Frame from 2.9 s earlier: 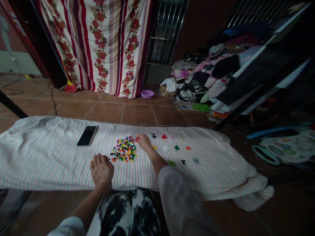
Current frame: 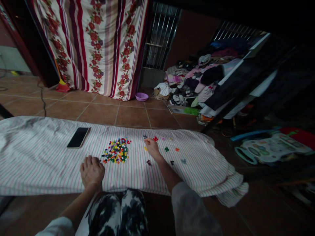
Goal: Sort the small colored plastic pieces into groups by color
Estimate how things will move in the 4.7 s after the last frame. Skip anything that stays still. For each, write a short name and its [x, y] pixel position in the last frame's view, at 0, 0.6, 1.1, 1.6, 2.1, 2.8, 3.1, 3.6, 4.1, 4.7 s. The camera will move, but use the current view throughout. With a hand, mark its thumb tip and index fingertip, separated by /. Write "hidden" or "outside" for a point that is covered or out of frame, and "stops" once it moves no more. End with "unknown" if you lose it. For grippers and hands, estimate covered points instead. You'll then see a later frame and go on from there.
small red plastic piece: [130, 142] [130, 142] [132, 143] [148, 136] [154, 136] [154, 139] [155, 139] [155, 139] [155, 139] hidden
right hand: [148, 142]/[143, 141] [131, 143]/[130, 141] [132, 144]/[131, 143] [148, 137]/[147, 136] [154, 137]/[153, 137] [154, 139]/[151, 137] [154, 139]/[152, 137] [155, 141]/[154, 135] [155, 141]/[153, 137] [155, 141]/[153, 138]

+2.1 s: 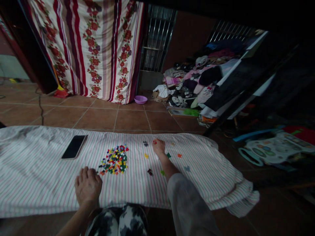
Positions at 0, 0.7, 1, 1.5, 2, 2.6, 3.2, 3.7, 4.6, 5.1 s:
small red plastic piece: hidden hidden hidden hidden hidden hidden [127, 149] [127, 149] [152, 145] [157, 146]
right hand: [155, 143]/[153, 142] [154, 145]/[151, 143] [154, 145]/[152, 142] [155, 147]/[154, 140] [156, 147]/[153, 142] [156, 147]/[153, 144] [147, 144]/[144, 142] [128, 152]/[128, 149] [153, 146]/[151, 145] [160, 148]/[158, 147]

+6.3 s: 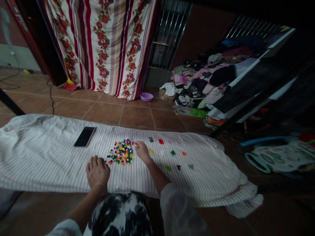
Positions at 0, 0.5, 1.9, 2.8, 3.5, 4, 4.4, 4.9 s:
small red plastic piece: [133, 143] [133, 143] [138, 144] [163, 144] [161, 143] hidden hidden hidden
right hand: [137, 147]/[133, 144] [135, 145]/[133, 143] [139, 146]/[137, 144] [165, 147]/[162, 145] [165, 148]/[161, 145] [149, 148]/[145, 146] [137, 172]/[132, 170] [145, 189]/[139, 182]

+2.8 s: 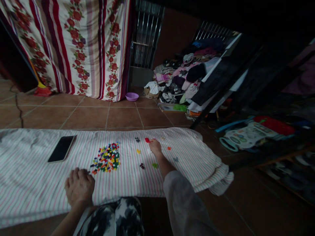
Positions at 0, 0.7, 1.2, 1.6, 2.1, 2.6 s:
left hand: [88, 175]/[86, 172] [87, 175]/[85, 172] [87, 175]/[85, 172] [87, 175]/[85, 172] [88, 180]/[82, 172] [91, 201]/[86, 186]
right hand: [151, 144]/[149, 143] [151, 145]/[147, 144] [135, 148]/[131, 147] [124, 176]/[118, 174] [134, 191]/[128, 185] [133, 193]/[127, 184]

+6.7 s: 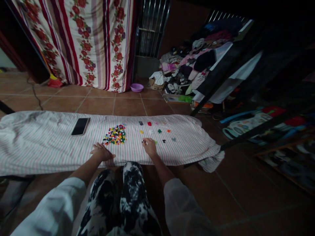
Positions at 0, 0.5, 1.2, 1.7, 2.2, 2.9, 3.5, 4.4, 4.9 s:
right hand: [144, 143]/[142, 140] [133, 142]/[130, 141] [123, 141]/[118, 140] [113, 140]/[109, 140] [115, 138]/[111, 136] [103, 144]/[102, 145] [116, 133]/[114, 132] [122, 135]/[119, 134] [122, 133]/[118, 133]

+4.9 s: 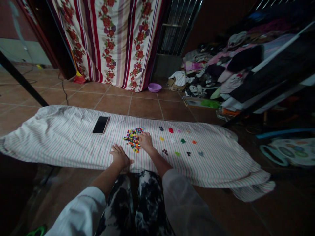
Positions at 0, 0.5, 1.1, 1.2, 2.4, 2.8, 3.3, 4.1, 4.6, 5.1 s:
small yellow plastic piece: hidden [138, 133] [152, 134] [157, 135] [162, 139] [161, 138] [161, 139] [161, 139] [161, 139] hidden
small yellow plastic piece: hidden hidden hidden hidden hidden hidden hidden hidden [148, 145] [162, 141]
right hand: [140, 138]/[136, 138] [138, 136]/[137, 136] [151, 135]/[150, 134] [158, 136]/[156, 135] [163, 141]/[160, 138] [161, 140]/[159, 139] [160, 140]/[159, 137] [146, 147]/[146, 146] [148, 146]/[147, 147] [161, 141]/[159, 140]

